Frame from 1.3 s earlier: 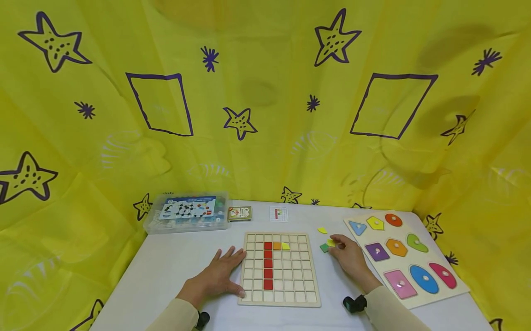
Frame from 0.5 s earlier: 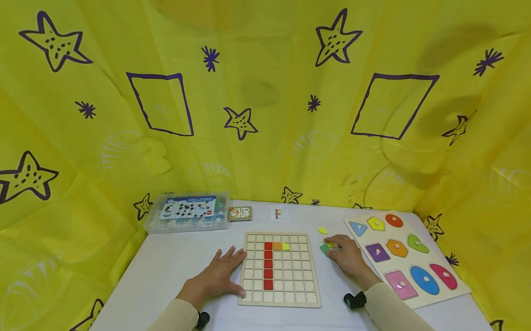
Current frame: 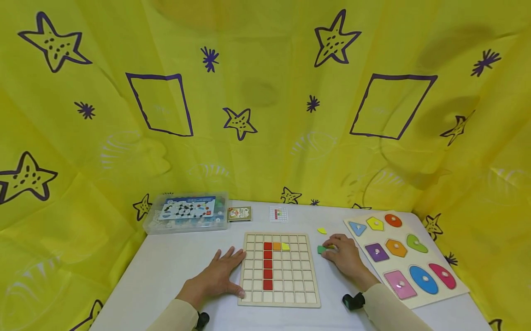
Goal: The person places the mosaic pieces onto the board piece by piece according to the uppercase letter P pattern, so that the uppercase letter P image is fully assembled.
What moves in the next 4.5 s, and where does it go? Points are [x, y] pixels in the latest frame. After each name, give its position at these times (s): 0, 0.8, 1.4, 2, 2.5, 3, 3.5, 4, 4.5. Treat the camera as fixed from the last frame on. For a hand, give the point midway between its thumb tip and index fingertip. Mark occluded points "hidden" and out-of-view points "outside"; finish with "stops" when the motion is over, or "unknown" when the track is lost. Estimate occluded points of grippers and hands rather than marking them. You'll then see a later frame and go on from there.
green square mosaic tile: [321, 249] [319, 241] [302, 243] [284, 256] [278, 263] stops
right hand: [327, 251] [326, 241] [309, 245] [289, 258] [283, 264] [283, 266] [283, 265] [288, 257] [300, 244]

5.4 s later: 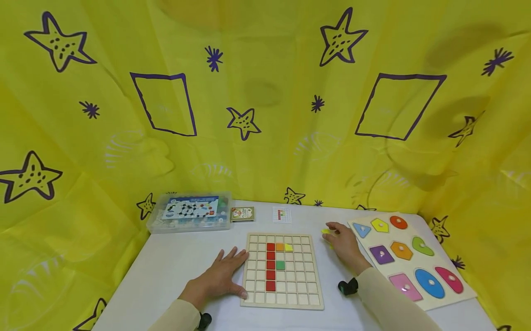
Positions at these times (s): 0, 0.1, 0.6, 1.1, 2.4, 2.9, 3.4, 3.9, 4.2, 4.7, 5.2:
yellow quarter-circle mosaic tile: [325, 232] [325, 232] [324, 235] [323, 239] [319, 245] [317, 248] [318, 248] [318, 245] [318, 243] [313, 242] [302, 250]
right hand: [329, 230] [330, 231] [328, 237] [329, 238] [324, 245] [321, 249] [321, 250] [322, 245] [323, 243] [318, 243] [308, 250]

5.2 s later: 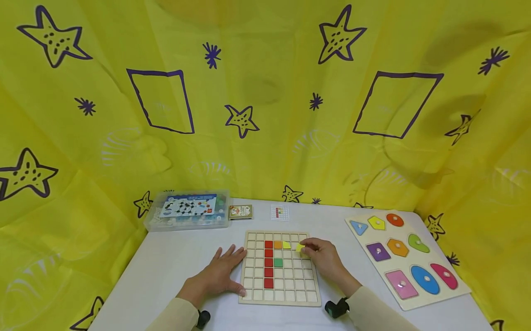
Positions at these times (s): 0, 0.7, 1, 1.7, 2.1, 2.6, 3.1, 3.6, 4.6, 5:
yellow quarter-circle mosaic tile: [300, 247] [289, 261] stops
right hand: [306, 248] [294, 261] [292, 263] [291, 262] [291, 261] [310, 248] [336, 246] [334, 249] [332, 251] [333, 246]

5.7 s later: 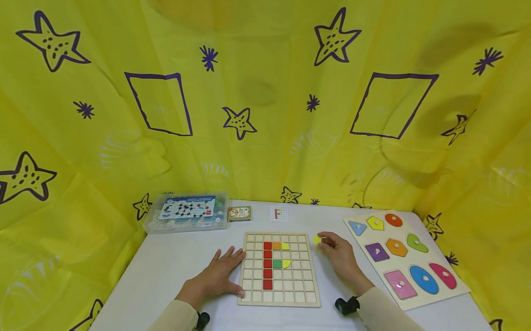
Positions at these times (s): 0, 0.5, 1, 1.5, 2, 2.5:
yellow square mosaic tile: [318, 240] [305, 239] [293, 240] [288, 248] [286, 253] [286, 254]
right hand: [323, 240] [310, 238] [299, 240] [293, 249] [291, 254] [291, 255]

